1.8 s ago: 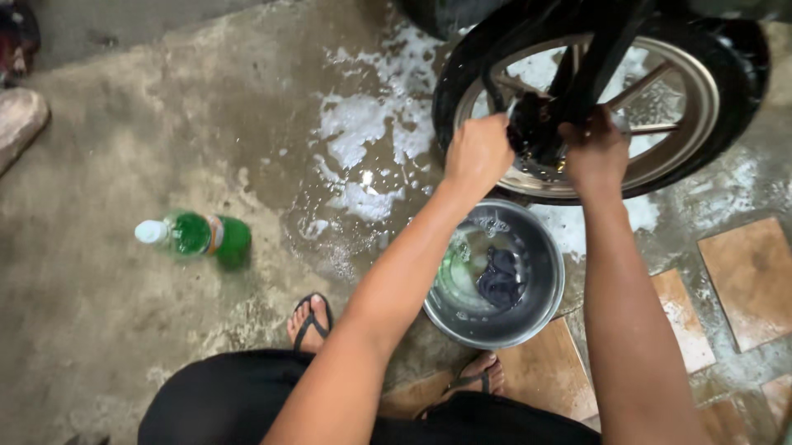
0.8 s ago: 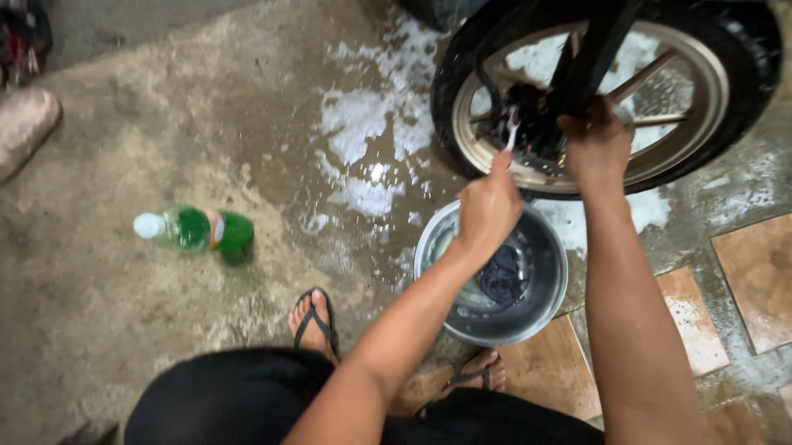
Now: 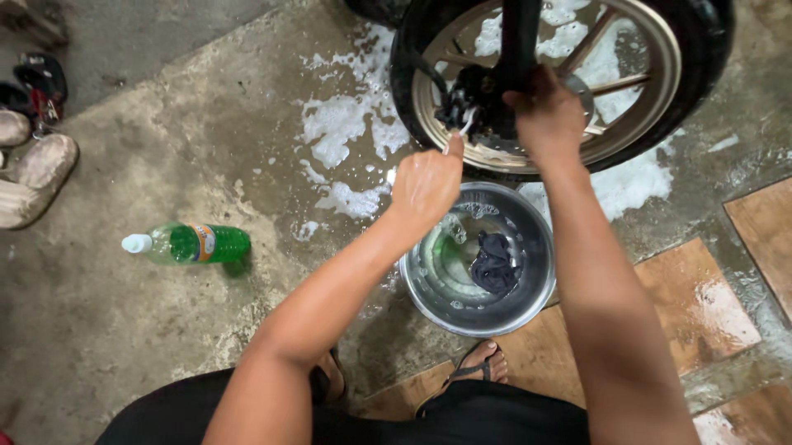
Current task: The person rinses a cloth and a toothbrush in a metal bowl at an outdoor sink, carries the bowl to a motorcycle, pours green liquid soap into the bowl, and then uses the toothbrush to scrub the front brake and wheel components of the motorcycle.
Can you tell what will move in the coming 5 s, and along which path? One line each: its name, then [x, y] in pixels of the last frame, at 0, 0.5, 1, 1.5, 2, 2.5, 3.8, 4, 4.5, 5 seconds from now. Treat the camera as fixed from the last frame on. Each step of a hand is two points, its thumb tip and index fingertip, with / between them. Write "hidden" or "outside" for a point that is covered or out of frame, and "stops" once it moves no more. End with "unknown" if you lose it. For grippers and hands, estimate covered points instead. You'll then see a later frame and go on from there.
white and pink toothbrush: [462, 132] [465, 125] [473, 105] [486, 118] [495, 125] [477, 163] [440, 253] [442, 259] [444, 248] [434, 117]
left hand: [450, 151]/[451, 129] [447, 157]/[458, 129] [469, 130]/[470, 111] [484, 156]/[478, 131] [494, 146]/[489, 137] [476, 178]/[469, 179] [426, 256]/[426, 260] [428, 252]/[426, 255] [439, 249]/[447, 262] [417, 130]/[426, 118]
right hand: [509, 95]/[528, 83] [507, 95]/[528, 67] [510, 93]/[532, 70] [507, 94]/[524, 72] [510, 98]/[527, 83] [511, 95]/[529, 80] [512, 96]/[526, 69] [509, 95]/[527, 75] stops

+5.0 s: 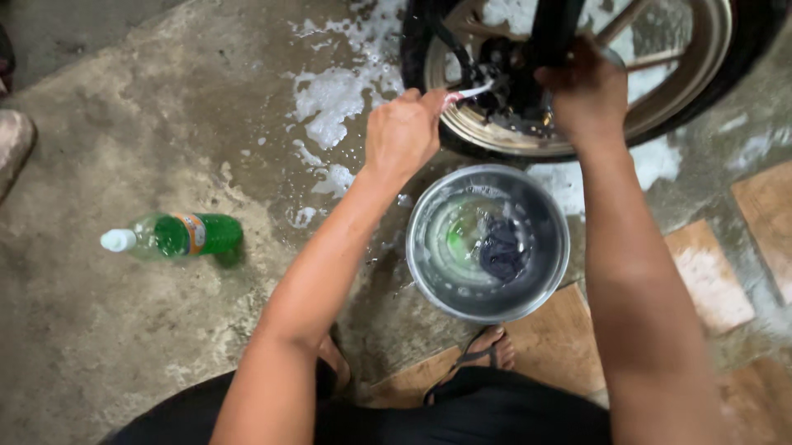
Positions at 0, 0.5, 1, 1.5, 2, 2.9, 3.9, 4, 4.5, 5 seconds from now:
white and pink toothbrush: [458, 96] [461, 127] [468, 140] [475, 135] [485, 143] [486, 128] [479, 137] [482, 113] [454, 87] [436, 84]
left hand: [438, 111]/[448, 97] [444, 136]/[444, 130] [469, 161]/[477, 170] [489, 166]/[491, 155] [503, 177]/[502, 164] [494, 147]/[502, 151] [486, 148]/[492, 147] [483, 138]/[493, 144] [441, 91]/[448, 108] [424, 90]/[427, 101]
right hand: [542, 73]/[558, 52] [541, 74]/[561, 56] [541, 72]/[562, 56] [542, 70]/[563, 51] [549, 70]/[565, 45] [547, 72]/[563, 38] [541, 73]/[554, 33] [548, 73]/[561, 50] [545, 70]/[562, 47] [544, 76]/[560, 43]

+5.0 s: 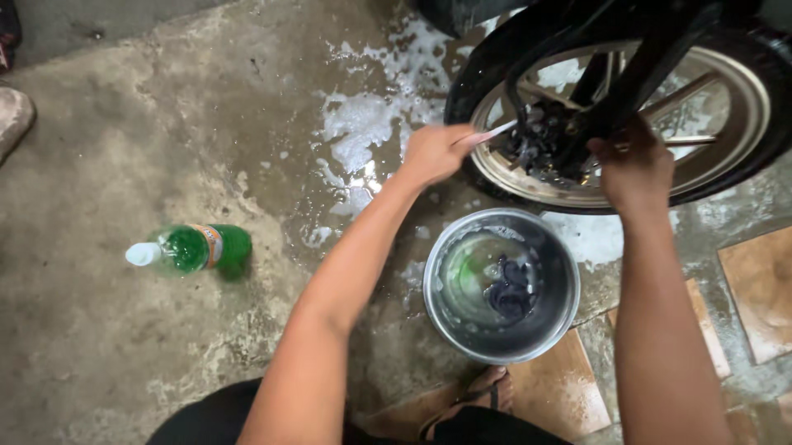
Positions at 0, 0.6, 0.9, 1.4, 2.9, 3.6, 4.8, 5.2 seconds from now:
white and pink toothbrush: [485, 136] [500, 143] [498, 133] [492, 156] [505, 193] [554, 191] [470, 294] [494, 297]
left hand: [474, 141]/[473, 150] [486, 150]/[487, 154] [483, 150]/[483, 153] [479, 163]/[487, 160] [503, 196]/[507, 207] [556, 198]/[540, 202] [473, 308]/[460, 306] [491, 301]/[493, 300]
right hand: [594, 146]/[612, 119] [592, 143]/[612, 125] [596, 135]/[615, 112] [593, 144]/[610, 113] [601, 144]/[616, 118] [523, 286]/[528, 277] [466, 290]/[462, 303] [495, 299]/[486, 302]

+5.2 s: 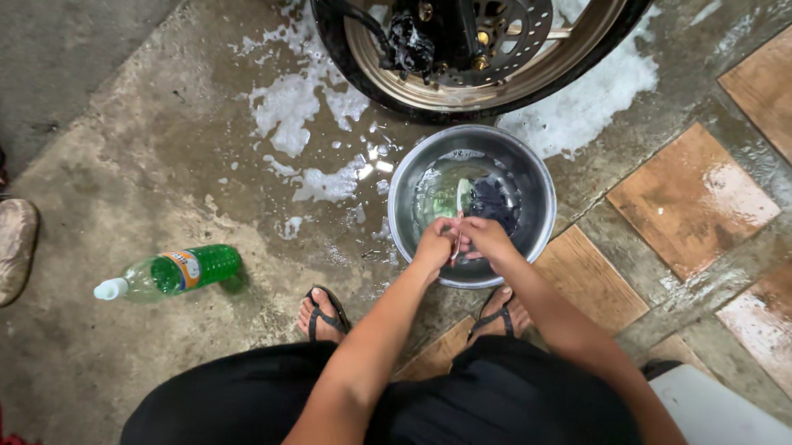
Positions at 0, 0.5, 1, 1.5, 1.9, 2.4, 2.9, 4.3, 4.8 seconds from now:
white and pink toothbrush: [459, 222] [460, 160] [464, 84] [461, 64] [448, 54] [453, 68] [474, 96] [450, 187] [407, 93]
left hand: [457, 228]/[460, 225] [372, 237]/[369, 233] [286, 295]/[292, 298] [280, 297]/[285, 299] [289, 289]/[295, 295] [299, 285]/[303, 290] [299, 278]/[304, 285] [438, 197]/[451, 203] [394, 107]/[391, 109]
right hand: [459, 224]/[455, 231] [469, 172]/[461, 162] [471, 88]/[461, 99] [467, 78]/[459, 97] [459, 68]/[464, 99] [456, 66]/[462, 95] [472, 119]/[466, 144] [538, 205]/[537, 195] [542, 200]/[541, 194]

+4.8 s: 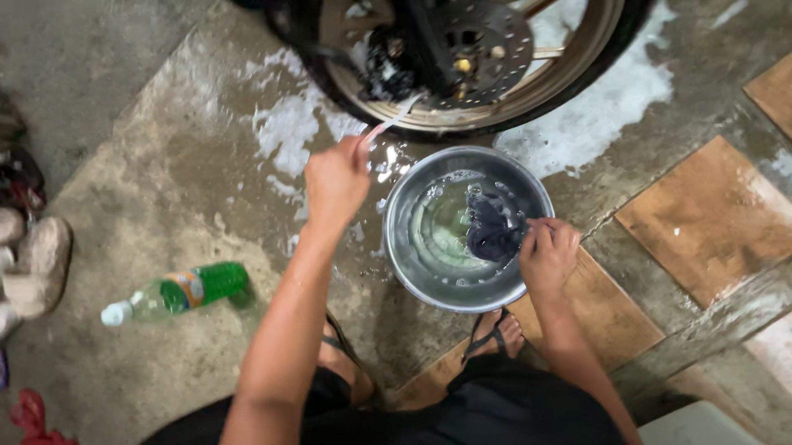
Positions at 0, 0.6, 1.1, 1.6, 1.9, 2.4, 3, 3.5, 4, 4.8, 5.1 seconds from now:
white and pink toothbrush: [381, 129] [402, 127] [422, 130] [379, 134] [363, 124] [322, 108] [346, 123] [375, 133] [370, 119] [366, 131] [404, 124]
left hand: [367, 144]/[366, 145] [384, 156]/[388, 159] [423, 137]/[435, 157] [369, 142]/[367, 143] [359, 135]/[350, 149] [316, 133]/[319, 126] [342, 134]/[338, 130] [369, 152]/[365, 141] [365, 155]/[362, 150] [354, 151]/[358, 146] [403, 154]/[415, 159]
right hand: [533, 228]/[531, 221] [529, 230]/[528, 224] [527, 229]/[526, 225] [526, 234]/[524, 227] [525, 235]/[525, 226] [510, 244]/[508, 237] [504, 258]/[502, 252] [491, 267]/[488, 261] [492, 270]/[490, 264] [509, 277]/[507, 262] [480, 266]/[475, 246]

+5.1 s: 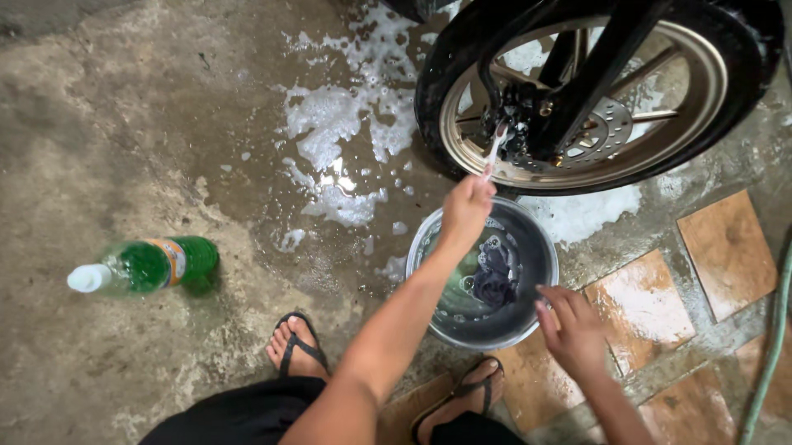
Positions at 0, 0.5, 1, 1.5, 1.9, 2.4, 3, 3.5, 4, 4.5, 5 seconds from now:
white and pink toothbrush: [491, 161] [497, 146] [496, 134] [510, 112] [490, 145] [492, 146] [499, 148] [495, 147] [496, 151] [486, 183] [486, 163]
left hand: [480, 187]/[488, 194] [493, 158]/[497, 172] [494, 147]/[483, 148] [501, 136]/[491, 135] [491, 157]/[480, 167] [484, 161]/[487, 176] [499, 172]/[494, 168] [492, 165]/[488, 158] [494, 170]/[494, 159] [492, 185]/[483, 187] [488, 176]/[495, 190]
right hand: [536, 309]/[537, 291] [536, 301]/[540, 286] [529, 277]/[534, 263] [523, 286]/[526, 269] [516, 292]/[520, 275] [519, 296]/[523, 279] [524, 293]/[528, 277] [526, 299]/[529, 283] [527, 292]/[531, 275] [536, 286]/[541, 270] [537, 284]/[540, 269]

